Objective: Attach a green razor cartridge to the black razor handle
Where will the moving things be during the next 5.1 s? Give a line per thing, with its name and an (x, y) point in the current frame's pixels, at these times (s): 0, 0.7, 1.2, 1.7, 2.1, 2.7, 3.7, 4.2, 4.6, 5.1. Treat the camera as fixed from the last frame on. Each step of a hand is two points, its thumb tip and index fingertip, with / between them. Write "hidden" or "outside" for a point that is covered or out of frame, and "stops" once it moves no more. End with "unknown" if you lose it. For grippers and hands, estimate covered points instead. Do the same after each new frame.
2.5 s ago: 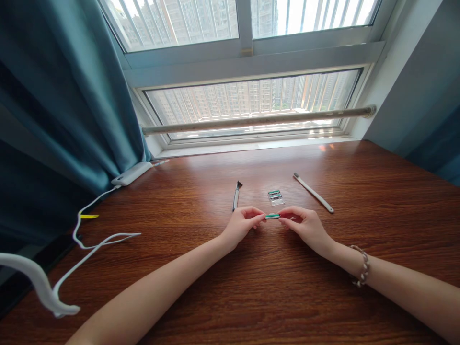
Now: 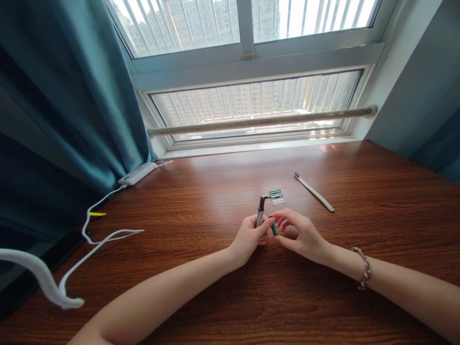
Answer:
green razor cartridge: (275, 229) (281, 196) (257, 179) (255, 190) stops
black razor handle: (260, 214) (259, 211) (247, 207) (246, 214) (247, 216) (248, 217) stops
left hand: (274, 219)/(268, 229) (262, 206)/(269, 211) (246, 193)/(259, 209) (249, 197)/(257, 212) (249, 198)/(259, 213) (251, 201)/(258, 217) (251, 201)/(259, 217) (253, 202)/(257, 217) (256, 205)/(258, 218) (256, 205)/(257, 218)
right hand: (278, 237)/(273, 219) (282, 206)/(278, 195) (266, 182)/(252, 180) (263, 190)/(251, 192) (264, 191)/(251, 191) (265, 193)/(251, 193) (264, 195)/(249, 198) (262, 195)/(248, 196) (265, 195)/(249, 190) (264, 196)/(249, 192)

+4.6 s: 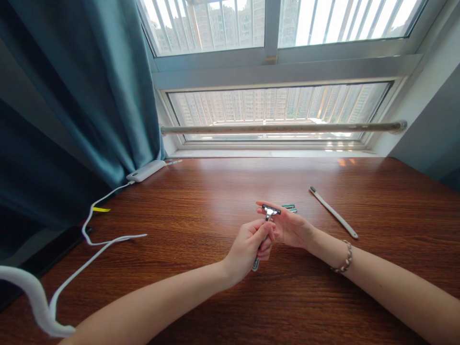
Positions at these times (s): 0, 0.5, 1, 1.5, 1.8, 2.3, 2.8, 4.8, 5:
green razor cartridge: (272, 209) (270, 207) (271, 208) (270, 206) (270, 199) (254, 196) (261, 191) (278, 196) (279, 197)
black razor handle: (262, 241) (261, 240) (261, 238) (261, 237) (261, 228) (250, 221) (263, 215) (273, 219) (273, 219)
white toothbrush: (333, 212) (333, 212) (333, 212) (333, 212) (333, 212) (332, 212) (338, 205) hidden (447, 226)
clear plastic cartridge case: (289, 209) (289, 209) (289, 209) (289, 209) (289, 209) (289, 209) (289, 209) hidden (419, 218)
right hand: (282, 212)/(262, 203) (280, 212)/(262, 205) (280, 212)/(260, 206) (279, 210)/(261, 205) (278, 205)/(265, 198) (317, 207)/(323, 205) (328, 202)/(330, 199) unknown

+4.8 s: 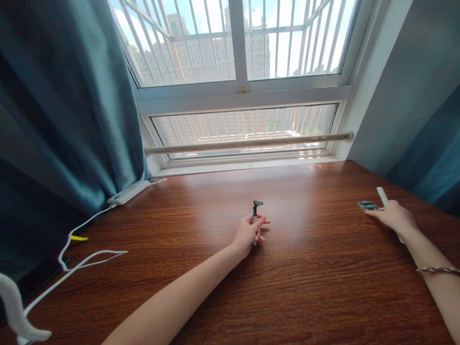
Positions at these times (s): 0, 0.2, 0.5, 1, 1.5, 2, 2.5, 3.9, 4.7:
green razor cartridge: (258, 203) (259, 204) (260, 203) (260, 205) (264, 216) (259, 209) (261, 203) (282, 199) (330, 198)
black razor handle: (255, 224) (256, 224) (255, 224) (256, 227) (261, 238) (258, 233) (264, 231) (274, 223) (340, 214)
white toothbrush: hidden (391, 212) (347, 211) (351, 214) (356, 215) stops
left hand: (266, 216)/(264, 219) (266, 216)/(265, 220) (266, 217)/(265, 220) (267, 218)/(266, 221) (268, 221)/(266, 241) (260, 215)/(266, 231) (264, 218)/(269, 224) (271, 226)/(272, 208) (257, 264)/(265, 265)

